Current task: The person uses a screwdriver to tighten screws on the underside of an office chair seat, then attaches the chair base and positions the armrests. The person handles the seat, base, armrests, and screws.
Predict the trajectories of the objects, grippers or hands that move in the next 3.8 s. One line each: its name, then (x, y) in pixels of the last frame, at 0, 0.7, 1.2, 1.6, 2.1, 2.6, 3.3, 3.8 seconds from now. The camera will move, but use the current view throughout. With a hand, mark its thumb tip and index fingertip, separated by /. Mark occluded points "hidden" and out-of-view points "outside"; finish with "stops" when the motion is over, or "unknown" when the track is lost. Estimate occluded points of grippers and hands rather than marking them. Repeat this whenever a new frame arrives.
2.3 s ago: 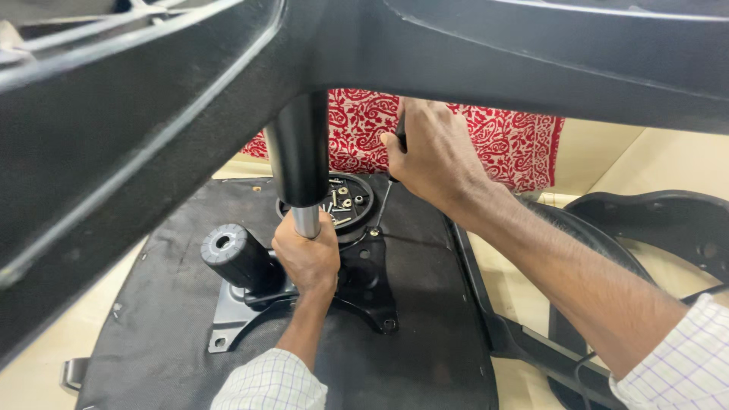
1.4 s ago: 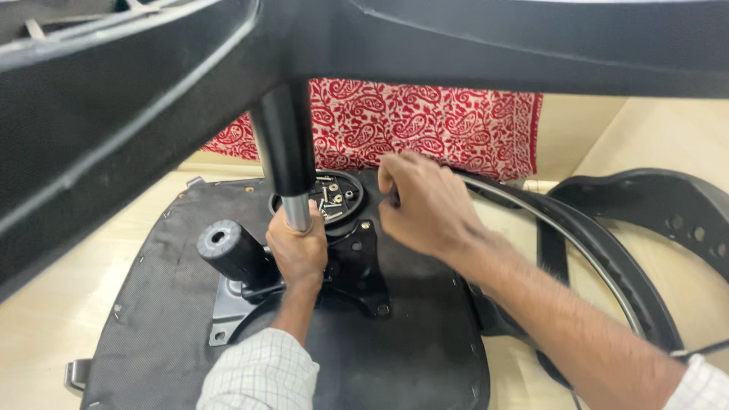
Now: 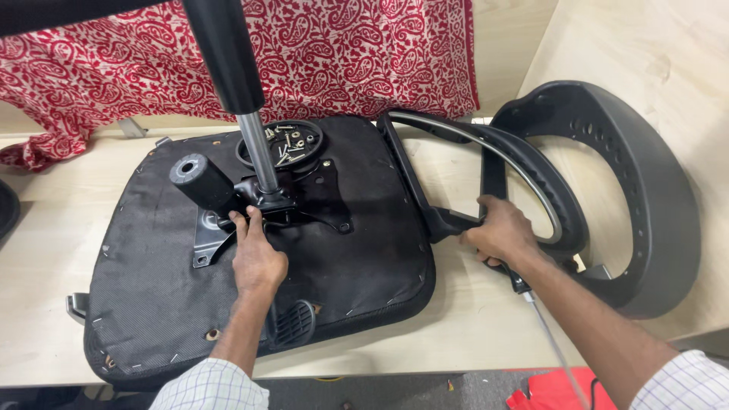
black-handled screwdriver: (525, 292) (564, 296) (588, 301) (600, 296) (658, 281) (699, 261) (690, 329) outside
black loop armrest with silver trim: (484, 182) (477, 180) (486, 175) (488, 174) (496, 169) (518, 159) (527, 185) (517, 231)
black loop armrest with silver trim: (592, 199) (592, 199) (592, 199) (592, 199) (592, 199) (575, 164) (568, 152) (568, 152)
left hand: (273, 260)/(248, 210) (469, 248)/(472, 216) (471, 242)/(475, 235) (465, 234)/(476, 228) (463, 232)/(474, 220) (470, 232)/(474, 219) (511, 283)/(494, 219) (406, 223)/(379, 212)
right hand: (466, 243)/(483, 204) (515, 209)/(547, 192) (539, 206)/(572, 191) (549, 203)/(587, 183) (602, 168)/(598, 155) (601, 143)/(646, 146) (674, 224)/(653, 194) (671, 303)/(639, 270)

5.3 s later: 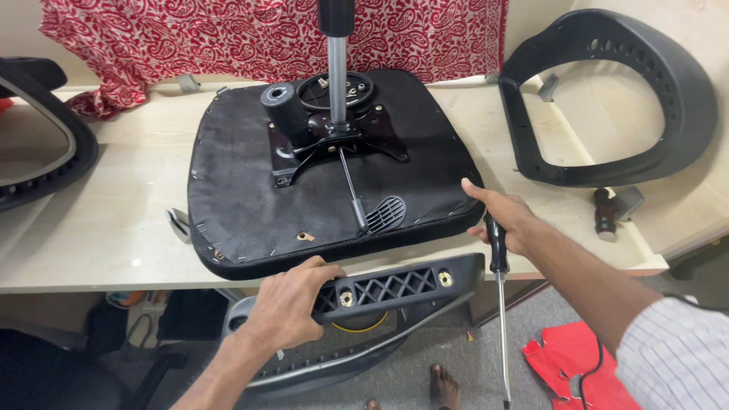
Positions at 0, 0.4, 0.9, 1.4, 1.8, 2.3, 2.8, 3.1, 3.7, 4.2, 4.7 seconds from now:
black-handled screwdriver: (500, 273) (506, 277) (511, 317) (505, 313) (498, 308) (466, 313) (464, 304) (462, 290) (480, 235) (486, 243) (455, 206)
black loop armrest with silver trim: (353, 319) (339, 322) (330, 315) (326, 292) (324, 300) (323, 302) (326, 300) (323, 300) (319, 301) (317, 303) (307, 302)
left hand: (314, 329)/(338, 276) (300, 323)/(327, 226) (290, 314)/(319, 229) (291, 290)/(309, 254) (284, 300)/(308, 256) (285, 294)/(313, 258) (287, 295)/(317, 260) (287, 293)/(318, 259) (286, 292)/(318, 263) (295, 289)/(317, 263) (296, 290)/(312, 266)
right hand: (463, 180)/(479, 208) (465, 201)/(478, 217) (465, 229)/(479, 251) (409, 306)/(426, 238) (400, 242)/(409, 240) (386, 226)/(386, 247) (381, 237)/(385, 244) (376, 238)/(383, 244) (352, 244)/(390, 245) (330, 250)/(386, 243) (328, 256)/(370, 231)

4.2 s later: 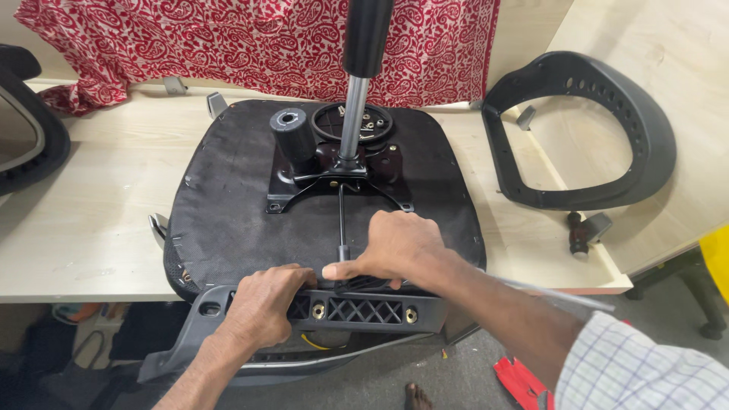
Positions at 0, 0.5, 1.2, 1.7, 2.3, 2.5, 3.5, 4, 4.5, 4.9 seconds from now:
black-handled screwdriver: (492, 278) (458, 237) (451, 333) (467, 332) (520, 321) (515, 313) hidden hidden hidden hidden
black loop armrest with silver trim: (308, 330) (296, 329) (299, 324) (309, 305) (308, 299) (312, 299) (296, 297) (287, 302) stops
left hand: (284, 315)/(309, 287) (285, 316)/(303, 290) (284, 340)/(302, 278) (301, 317)/(313, 251) (297, 311)/(307, 252) (295, 306)/(296, 249) (241, 292)/(206, 245) (210, 314)/(143, 263) (211, 304)/(157, 255) (225, 293)/(162, 249)
right hand: (330, 278)/(387, 272) (325, 283)/(368, 256) (375, 254)/(380, 268) (389, 250)/(391, 262) (411, 333)/(430, 263) (411, 307)/(429, 271) (388, 310)/(401, 273) (383, 313)/(399, 272) (376, 316)/(398, 271) (378, 312)/(419, 275)

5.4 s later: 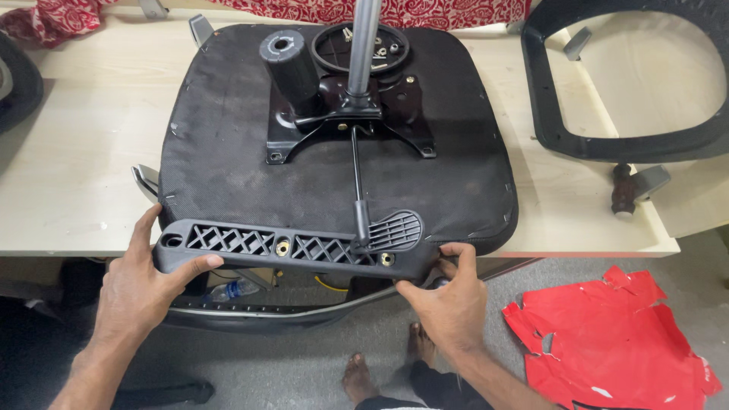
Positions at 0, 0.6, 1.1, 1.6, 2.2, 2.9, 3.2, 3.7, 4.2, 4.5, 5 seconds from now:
black-handled screwdriver: hidden hidden hidden hidden (714, 228) (681, 129) outside outside outside outside hidden
black loop armrest with silver trim: (290, 271) (291, 277) (281, 280) (286, 320) (542, 287) (589, 162) (558, 120) (508, 105) (531, 80) (536, 84) (579, 81)
black loop armrest with silver trim: (632, 68) (632, 68) (632, 68) (632, 68) (632, 68) (632, 68) (639, 67) (636, 60) (635, 50) (675, 86) outside
left hand: (222, 259)/(156, 210) (217, 257)/(153, 216) (208, 260)/(146, 241) (216, 288)/(150, 284) (422, 316)/(386, 303) (500, 175)/(476, 188) (498, 105)/(473, 135) (451, 75)/(403, 110) (491, 61)/(477, 63) (496, 63)/(482, 67) (570, 42)/(547, 37)
right hand: (400, 281)/(442, 252) (395, 274)/(435, 252) (386, 290)/(428, 258) (410, 297)/(439, 256) (632, 161)/(636, 81) (642, 13)/outside (695, 81)/outside (667, 75)/(686, 92) (686, 50)/(707, 39) outside outside

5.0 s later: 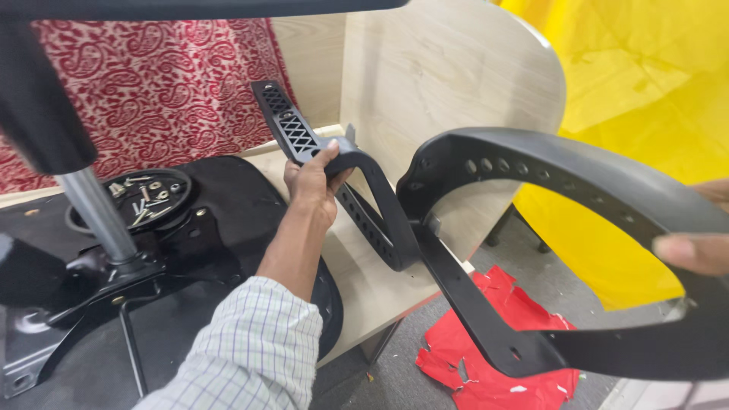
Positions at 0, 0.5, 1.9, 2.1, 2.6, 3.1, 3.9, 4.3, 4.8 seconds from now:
black-handled screwdriver: hidden hidden (501, 403) outside (450, 402) outside hidden hidden hidden
black loop armrest with silver trim: (342, 182) (373, 166) (389, 172) stops
black loop armrest with silver trim: (581, 256) (653, 364) outside outside outside outside outside outside outside
left hand: (334, 145)/(319, 144) (388, 102)/(375, 108) outside outside outside outside outside outside outside
right hand: (670, 258)/(660, 215) outside outside outside outside outside outside outside outside

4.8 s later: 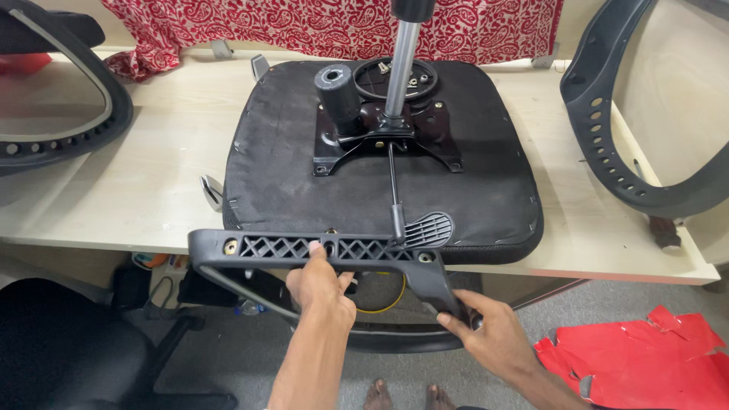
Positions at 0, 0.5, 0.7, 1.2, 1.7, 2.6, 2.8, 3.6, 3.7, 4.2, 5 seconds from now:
black-handled screwdriver: hidden hidden hidden (488, 280) (485, 282) (480, 286) (485, 275) (475, 278) (475, 277) (480, 279) (480, 261)
black loop armrest with silver trim: (333, 285) (343, 271) (343, 270) (344, 269) (337, 264) (334, 265) (335, 258) (339, 257) stops
left hand: (311, 246)/(319, 258) (332, 237)/(338, 267) (332, 236)/(338, 271) (328, 244)/(325, 273) (317, 241)/(307, 264) (317, 247)/(308, 270) (319, 243)/(318, 264) (343, 244)/(329, 268) (343, 244)/(329, 268) (340, 242)/(335, 263) (336, 242)/(328, 266)
right hand: (440, 317)/(445, 295) (448, 294)/(462, 271) (449, 291)/(462, 269) (437, 277)/(460, 228) (424, 288)/(431, 224) (434, 297)/(442, 260) (440, 284)/(448, 249) (445, 282)/(436, 239) (443, 280)/(437, 237) (445, 280)/(439, 240) (444, 273)/(442, 227)

